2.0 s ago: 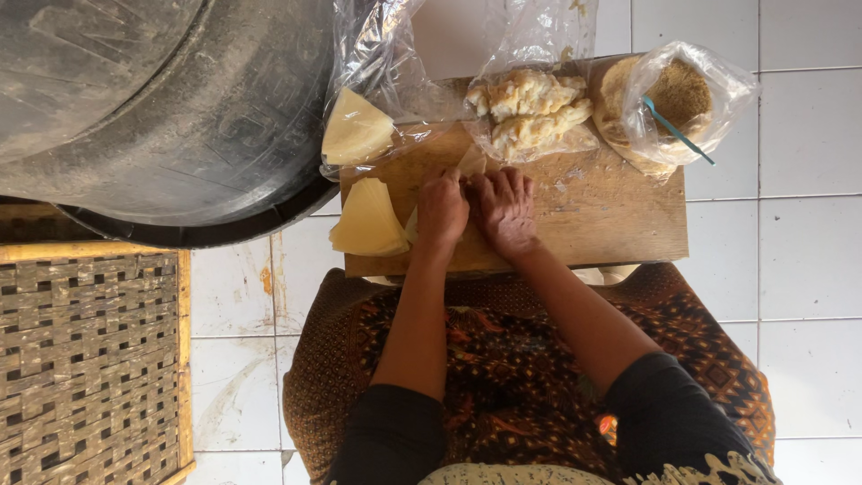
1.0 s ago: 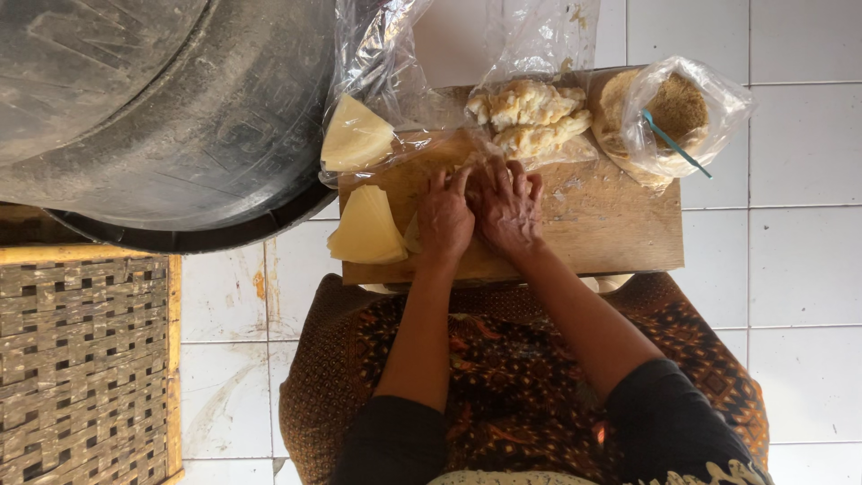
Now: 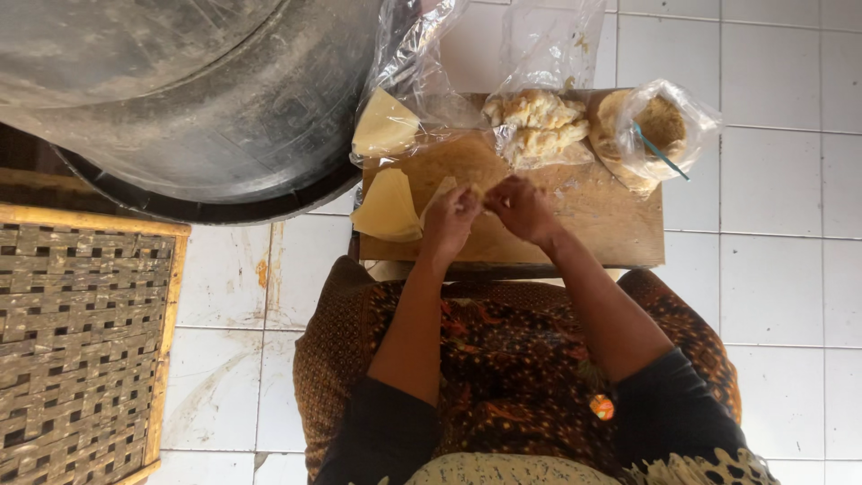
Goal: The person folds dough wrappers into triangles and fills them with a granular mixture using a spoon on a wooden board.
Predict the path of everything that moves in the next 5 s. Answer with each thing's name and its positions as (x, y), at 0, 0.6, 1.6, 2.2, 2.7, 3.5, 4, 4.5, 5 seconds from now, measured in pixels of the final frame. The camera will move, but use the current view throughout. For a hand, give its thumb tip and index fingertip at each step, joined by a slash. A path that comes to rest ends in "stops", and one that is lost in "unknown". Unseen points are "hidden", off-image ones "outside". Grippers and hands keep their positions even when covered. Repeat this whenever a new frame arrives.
thin dough wrapper with filling: (481, 197) (490, 271) hidden hidden hidden hidden hidden hidden hidden
thin dough wrapper with filling: (436, 199) (436, 199) (436, 199) (450, 211) (453, 211) (470, 226) (467, 223) stops
left hand: (479, 202)/(471, 191) (484, 268)/(482, 265) (436, 230)/(430, 227) (441, 229)/(427, 223) (442, 228)/(428, 224) (454, 239)/(454, 236) (459, 236)/(454, 227) (454, 229)/(454, 218) (454, 239)/(463, 230)
right hand: (485, 199)/(490, 205) (494, 282)/(494, 273) (510, 254)/(515, 256) (469, 237)/(477, 231) (472, 236)/(479, 234) (482, 244)/(489, 236) (485, 237)/(483, 229) (480, 247)/(476, 242) (479, 238)/(479, 233)

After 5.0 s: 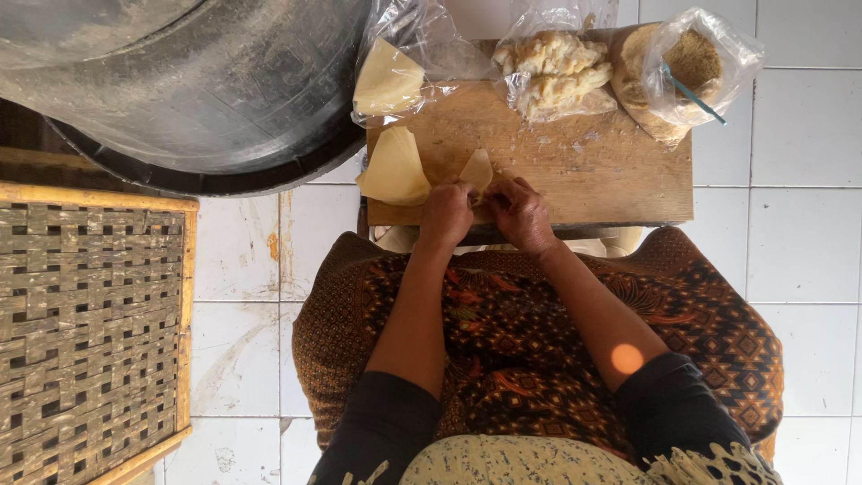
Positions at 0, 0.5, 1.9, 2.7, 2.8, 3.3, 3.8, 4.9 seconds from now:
thin dough wrapper with filling: (477, 176) (477, 173) (473, 171) (471, 167) (471, 166) (471, 165) (472, 164) (507, 240)
left hand: (463, 199)/(472, 189) (465, 198)/(471, 193) (458, 196)/(462, 189) (461, 200)/(464, 177) (463, 202)/(463, 175) (460, 205)/(462, 167) (463, 196)/(465, 158) (505, 243)/(504, 233)
right hand: (490, 198)/(490, 191) (486, 194)/(488, 189) (479, 192)/(482, 185) (474, 216)/(478, 176) (474, 217)/(479, 175) (475, 205)/(482, 162) (473, 194)/(480, 156) (511, 255)/(508, 241)

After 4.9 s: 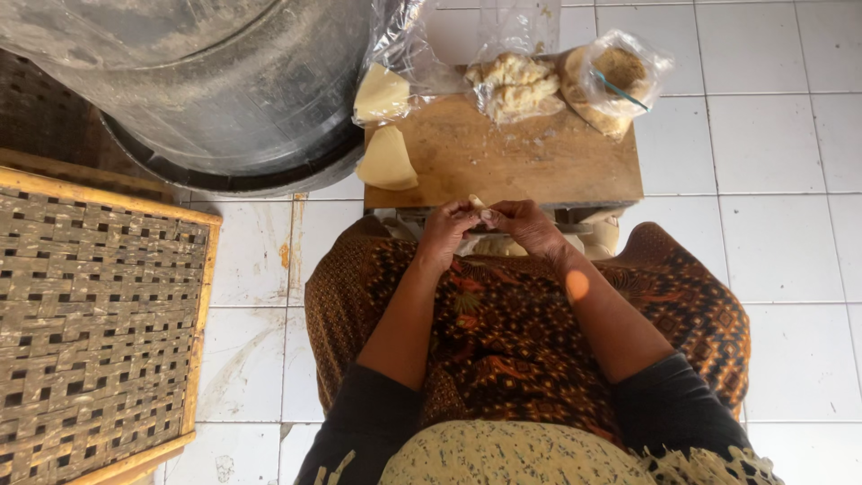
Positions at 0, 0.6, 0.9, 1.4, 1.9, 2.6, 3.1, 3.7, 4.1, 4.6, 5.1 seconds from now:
thin dough wrapper with filling: (481, 209) (514, 234) (511, 242) hidden hidden hidden hidden hidden hidden hidden hidden
white plastic bag of rolled snacks: (493, 245) (493, 245) (493, 245) (493, 245) (493, 245) (487, 254) (492, 262) (492, 258) (486, 256) stops
left hand: (480, 212)/(480, 208) (501, 306)/(492, 303) (503, 329)/(495, 324) (509, 331)/(499, 330) (516, 334)/(507, 338) (524, 337)/(516, 337) (524, 345)/(521, 345) (535, 341)/(528, 337) (538, 338)/(532, 330) (541, 327)/(530, 322) (538, 325)/(529, 324)
right hand: (484, 218)/(483, 214) (520, 245)/(523, 238) (513, 254)/(520, 242) (549, 256)/(543, 248) (539, 259)/(546, 240) (532, 264)/(535, 265) (481, 310)/(484, 312) (483, 304)/(483, 296) (495, 286)/(496, 280) (537, 264)/(527, 256) (532, 275)/(531, 268)

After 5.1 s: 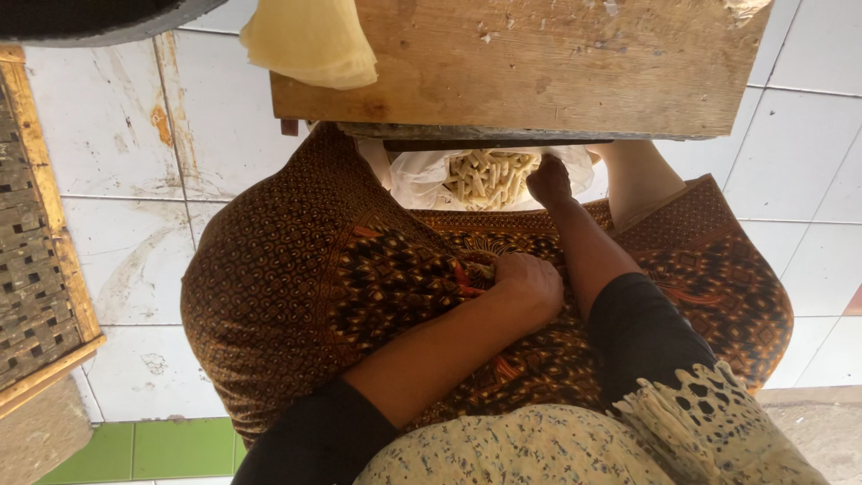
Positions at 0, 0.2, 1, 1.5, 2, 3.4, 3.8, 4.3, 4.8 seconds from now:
small stack of triangular wrappers: hidden hidden hidden (320, 26) outside (485, 161) (494, 158) (510, 177) (510, 194)
thin triangular dough wrapper: hidden hidden hidden hidden hidden (634, 152) outside (804, 139) (804, 139)
white plastic bag of rolled snacks: (488, 179) (563, 193) stops
left hand: (545, 294)/(531, 282) (541, 304)/(528, 285) (567, 288)/(555, 270) (575, 274)/(563, 263) (489, 89)/(485, 81) (471, 130)/(486, 111) (485, 131)/(499, 114) (505, 147)/(522, 136) (503, 144)/(529, 133)
right hand: (536, 175)/(537, 162) (526, 188)/(525, 154) (437, 148)/(436, 133) (341, 27)/outside outside (664, 73)/(630, 66) outside/(831, 5) (618, 129)/(629, 106) (548, 180)/(536, 160)

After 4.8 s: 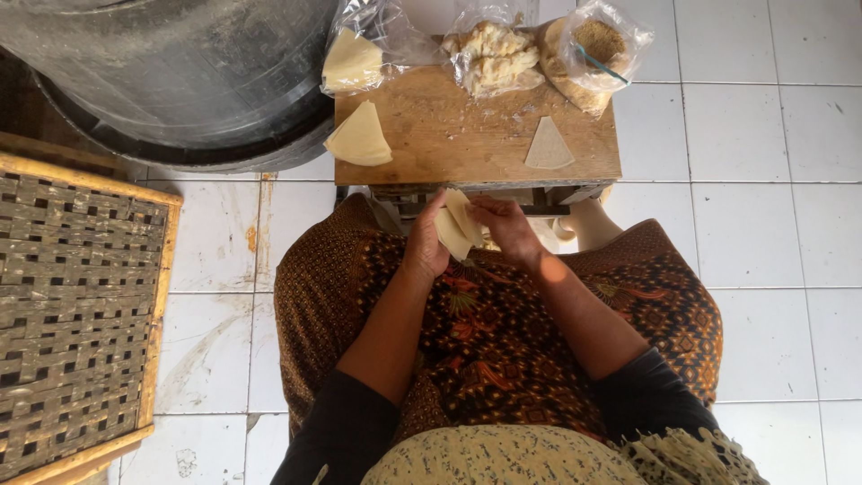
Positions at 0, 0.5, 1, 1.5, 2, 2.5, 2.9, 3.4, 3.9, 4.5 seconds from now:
thin triangular dough wrapper: hidden (503, 158) (513, 135) (507, 133) (508, 143) stops
thin triangular dough wrapper: hidden hidden hidden hidden (466, 134) (419, 123) (422, 131) stops
thin triangular dough wrapper: hidden hidden hidden hidden hidden hidden hidden (482, 186) (550, 157) (588, 155)
left hand: (440, 193)/(458, 193) (446, 208)/(452, 207) (449, 207)/(456, 208) (450, 205)/(456, 204) (448, 204)/(453, 202) (444, 200)/(448, 199) (427, 196)/(439, 197) (439, 201)/(452, 199) (450, 203)/(459, 198) (447, 198)/(453, 193)
right hand: (471, 211)/(466, 208) (529, 153)/(516, 150) (515, 141)/(514, 137) (551, 114)/(548, 108) (472, 150)/(467, 146) (431, 138)/(434, 121) (443, 215)/(445, 193) (496, 181)/(483, 185) (563, 154)/(568, 152) (591, 170)/(588, 168)

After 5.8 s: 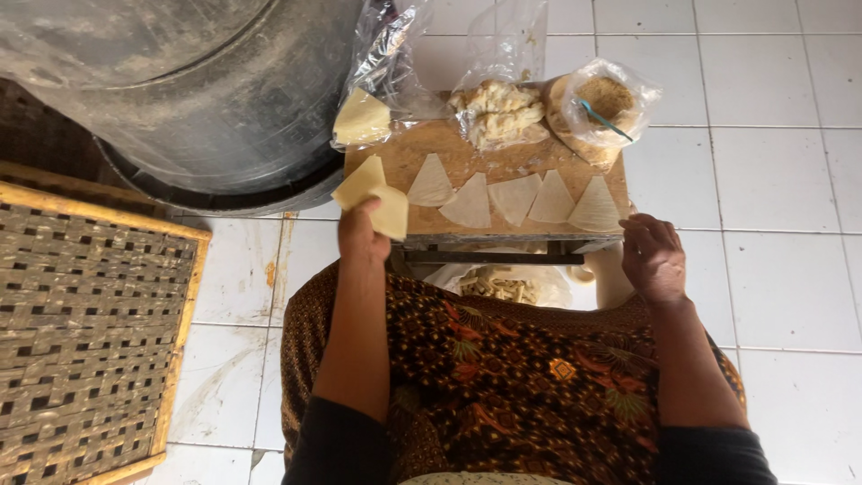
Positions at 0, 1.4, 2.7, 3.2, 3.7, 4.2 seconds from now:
small stack of triangular wrappers: (387, 212) (364, 187) stops
thin triangular dough wrapper: (515, 197) (515, 197) (503, 195) (527, 215) stops
left hand: (376, 199)/(369, 195) (463, 206)/(447, 197) (483, 240)/(472, 230) (489, 234)/(480, 229) (519, 234)/(520, 223) (516, 212)/(512, 201)
right hand: (630, 226)/(623, 227) (561, 181)/(527, 154) (514, 206)/(502, 197) (554, 192)/(532, 189) (573, 219)/(543, 187) (582, 200)/(559, 174)

